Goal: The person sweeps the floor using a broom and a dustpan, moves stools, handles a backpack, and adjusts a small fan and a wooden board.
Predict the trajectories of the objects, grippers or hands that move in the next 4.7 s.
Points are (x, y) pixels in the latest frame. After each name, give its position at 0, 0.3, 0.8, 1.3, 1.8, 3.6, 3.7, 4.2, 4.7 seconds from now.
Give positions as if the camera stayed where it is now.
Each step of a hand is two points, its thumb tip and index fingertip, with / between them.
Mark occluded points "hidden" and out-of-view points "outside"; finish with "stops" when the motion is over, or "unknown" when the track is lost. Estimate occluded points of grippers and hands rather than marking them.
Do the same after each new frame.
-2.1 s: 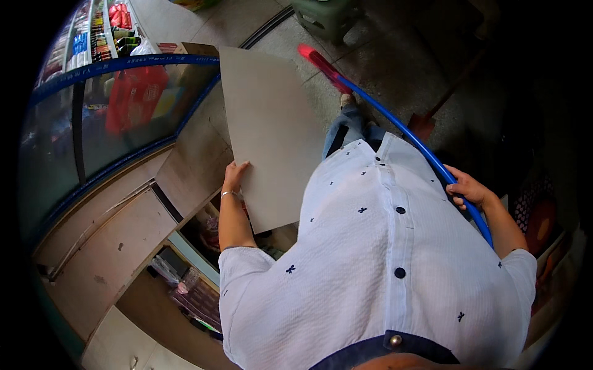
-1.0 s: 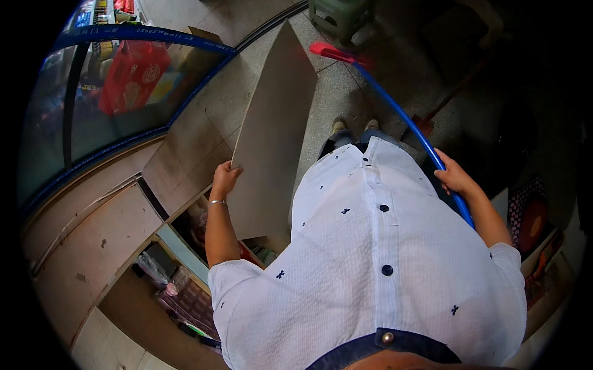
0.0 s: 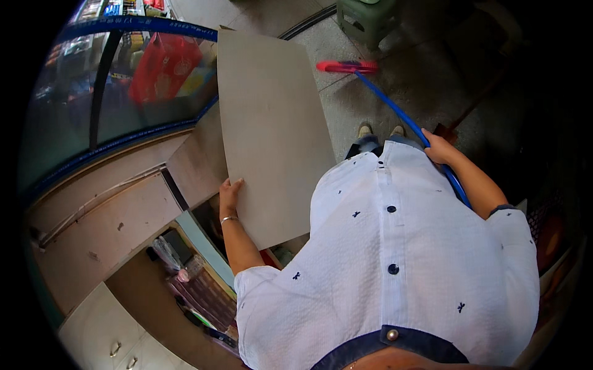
red broom with blue handle: (394, 107) (393, 90) (380, 93) (371, 93) (392, 103) (407, 110) (404, 116) (424, 171) (427, 156)
wooden board: (273, 134) (277, 133) (300, 129) (301, 129) (303, 126) (299, 130) (300, 133) (278, 123) (294, 121)
left hand: (242, 180)/(242, 177) (247, 175)/(246, 174) (288, 148)/(286, 149) (293, 152)/(290, 152) (294, 155)/(291, 154) (279, 142)/(275, 144) (274, 146)/(273, 148) (245, 142)/(245, 141) (260, 142)/(261, 142)
right hand: (428, 145)/(423, 124) (426, 135)/(423, 112) (432, 148)/(425, 129) (421, 123)/(412, 111) (450, 151)/(438, 131) (422, 155)/(421, 136) (421, 165)/(419, 148) (455, 221)/(453, 202) (450, 212)/(446, 205)

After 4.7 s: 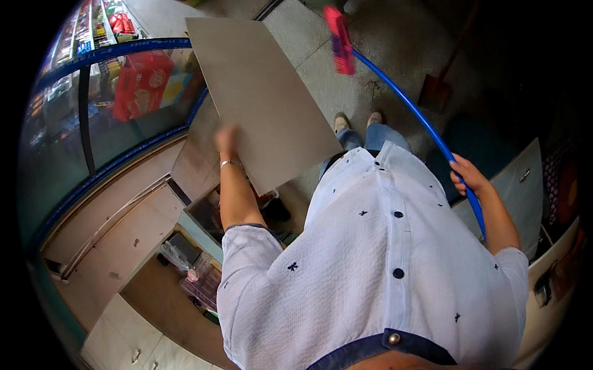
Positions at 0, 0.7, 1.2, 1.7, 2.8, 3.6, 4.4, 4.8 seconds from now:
red broom with blue handle: (408, 100) (388, 112) (455, 108) (426, 77) (433, 84) (408, 104) (417, 110) (422, 122)
wooden board: (263, 97) (236, 90) (239, 102) (276, 154) (288, 132) (271, 90) (253, 84) (292, 96)
left hand: (233, 125)/(235, 125) (212, 120)/(212, 120) (221, 120)/(221, 119) (300, 182)/(299, 173) (273, 161)/(278, 157) (230, 116)/(231, 114) (223, 109)/(223, 107) (248, 129)/(240, 134)
right hand: (449, 160)/(445, 154) (474, 185)/(474, 174) (505, 178)/(508, 173) (498, 154)/(503, 157) (467, 121)/(465, 108) (445, 148)/(443, 135) (457, 144)/(454, 138) (440, 162)/(440, 153)

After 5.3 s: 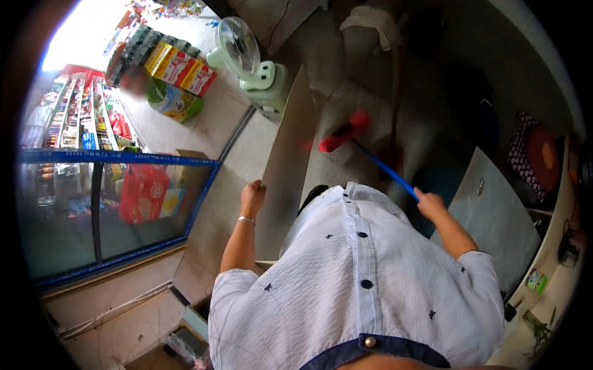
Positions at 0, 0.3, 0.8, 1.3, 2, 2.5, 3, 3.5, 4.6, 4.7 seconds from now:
red broom with blue handle: (382, 164) (414, 109) (410, 77) (441, 52) hidden hidden hidden hidden hidden hidden
wooden board: (285, 166) (299, 118) (306, 65) (315, 34) (312, 18) (311, 8) (305, 34) (301, 36) (273, 41) (272, 42)
left hand: (264, 187)/(258, 191) (278, 127)/(275, 130) (289, 63)/(289, 65) (303, 31)/(303, 33) (299, 10)/(297, 12) (296, 12)/(295, 14) (299, 22)/(299, 23) (288, 21)/(284, 18) (272, 44)/(269, 45) (269, 45)/(265, 44)
right hand: (421, 204)/(418, 189) (437, 112)/(436, 113) (420, 71)/(419, 70) (414, 64)/(412, 60) (333, 7)/(334, 8) outside/(306, 2) (304, 24)/(306, 24) (304, 22)/(306, 22) (288, 11)/(286, 12) (288, 12)/(287, 13)

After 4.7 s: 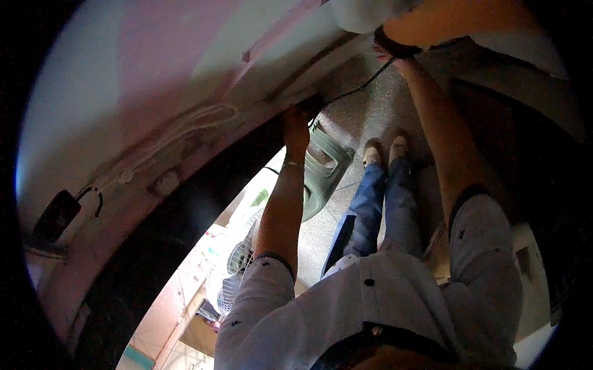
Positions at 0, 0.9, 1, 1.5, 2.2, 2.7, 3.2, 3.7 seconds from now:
wooden board: (317, 74) (311, 72) (310, 78) (327, 59) (321, 62) (329, 61) stops
left hand: (304, 116)/(296, 106) (284, 81)/(284, 72) (288, 79)/(291, 70) (288, 86)/(283, 73) (285, 89)/(275, 101) (292, 118)/(286, 108) (347, 216)/(342, 206) (258, 298)/(255, 288)
right hand: (379, 40)/(377, 31) (405, 157)/(405, 156) (405, 157)/(405, 155) (416, 160)/(414, 156) (418, 159)/(416, 154) (417, 158)/(417, 154) (415, 170)/(415, 168) (354, 171)/(356, 169)

